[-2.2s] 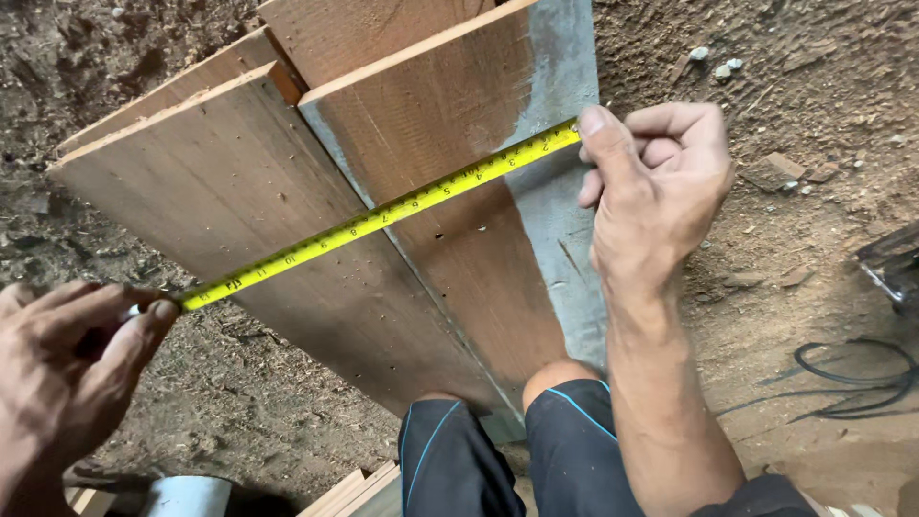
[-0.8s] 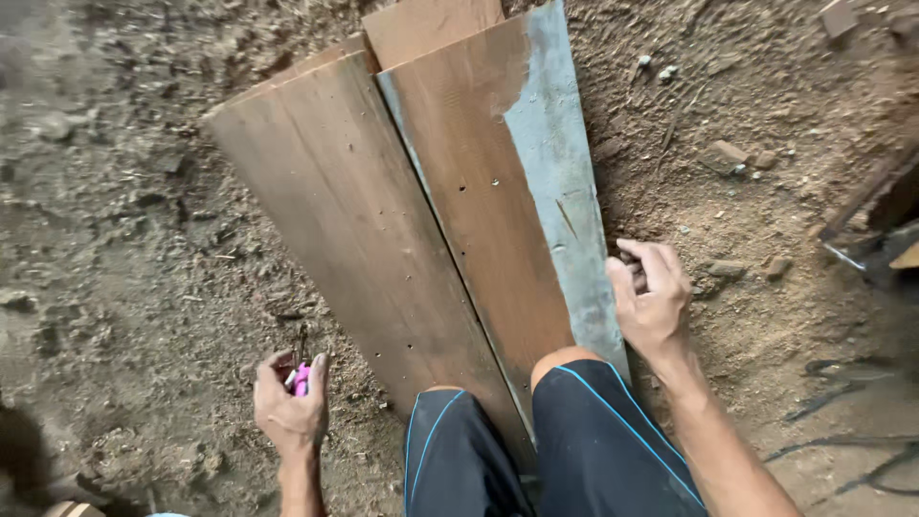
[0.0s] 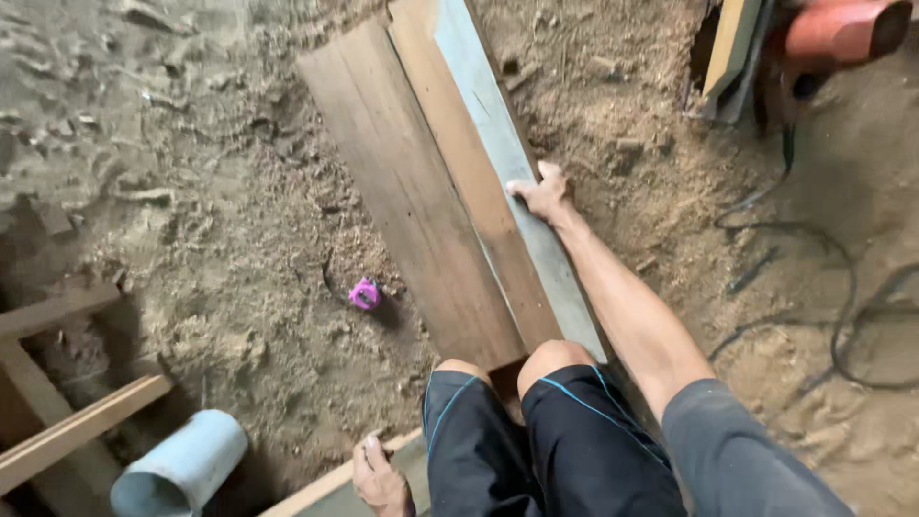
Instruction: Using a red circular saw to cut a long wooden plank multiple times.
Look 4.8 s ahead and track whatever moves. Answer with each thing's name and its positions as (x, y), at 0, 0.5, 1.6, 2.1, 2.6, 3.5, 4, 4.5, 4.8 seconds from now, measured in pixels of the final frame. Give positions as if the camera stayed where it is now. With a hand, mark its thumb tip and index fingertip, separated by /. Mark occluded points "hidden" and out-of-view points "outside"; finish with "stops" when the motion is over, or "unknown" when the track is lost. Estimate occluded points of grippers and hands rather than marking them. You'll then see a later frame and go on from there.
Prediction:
long wooden plank with blue-painted edge: (495, 187) (719, 175) hidden hidden hidden hidden hidden hidden hidden
red circular saw: (797, 43) (797, 43) (797, 43) (797, 43) (797, 43) outside hidden hidden hidden
left hand: (368, 448)/(385, 454) outside/(454, 508) unknown
right hand: (504, 193)/(520, 192) (740, 308)/(777, 346) unknown

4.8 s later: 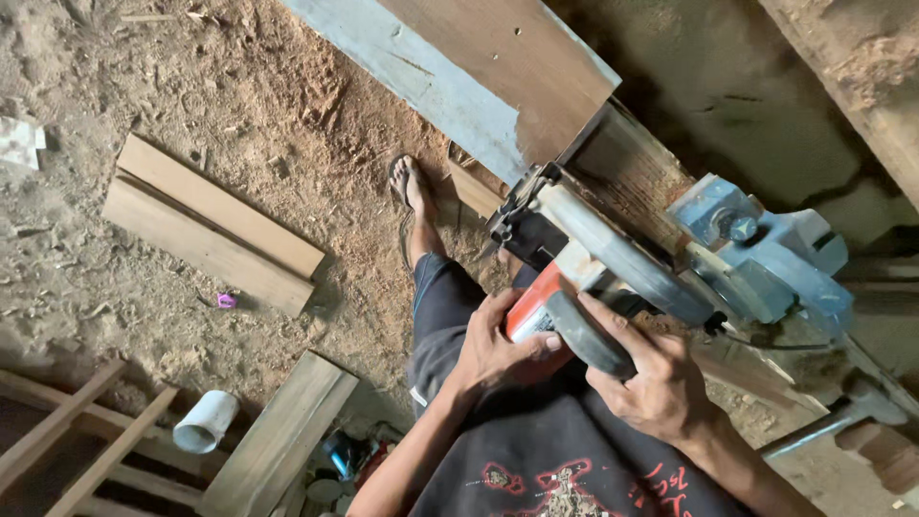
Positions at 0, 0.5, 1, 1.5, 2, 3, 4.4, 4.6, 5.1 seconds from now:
red circular saw: (577, 276) (570, 236) (560, 228) (532, 206) (521, 199) (424, 133) outside outside outside
left hand: (556, 347)/(537, 317) (552, 317)/(533, 289) (546, 315)/(530, 282) (529, 298)/(492, 290) (517, 292)/(486, 283) (445, 236)/(433, 193) (306, 147)/(303, 111) (276, 124)/(277, 90) (194, 49)/(214, 34)
right hand: (604, 358)/(586, 306) (578, 349)/(580, 299) (576, 339)/(574, 311) (557, 319)/(554, 294) (545, 310)/(543, 286) (460, 250)/(469, 222) (223, 76)/(267, 71) (211, 70)/(250, 60) outside

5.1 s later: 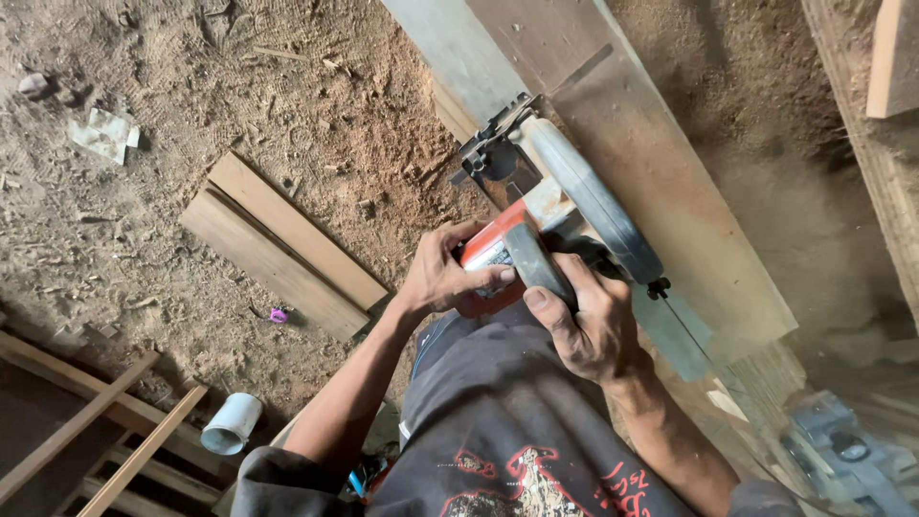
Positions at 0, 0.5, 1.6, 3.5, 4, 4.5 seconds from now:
long wooden plank with blue-painted edge: (632, 158) (632, 158) (632, 158) hidden hidden (627, 96)
red circular saw: (538, 213) (476, 132) outside (241, 49) (263, 56) (257, 62)
left hand: (511, 281)/(497, 238) (460, 234)/(450, 190) (314, 92)/(312, 57) (249, 52)/(268, 56) (260, 56)/(275, 70) (322, 260)/(320, 255)
right hand: (534, 291)/(535, 267) (464, 218)/(475, 199) outside outside/(348, 47) unknown

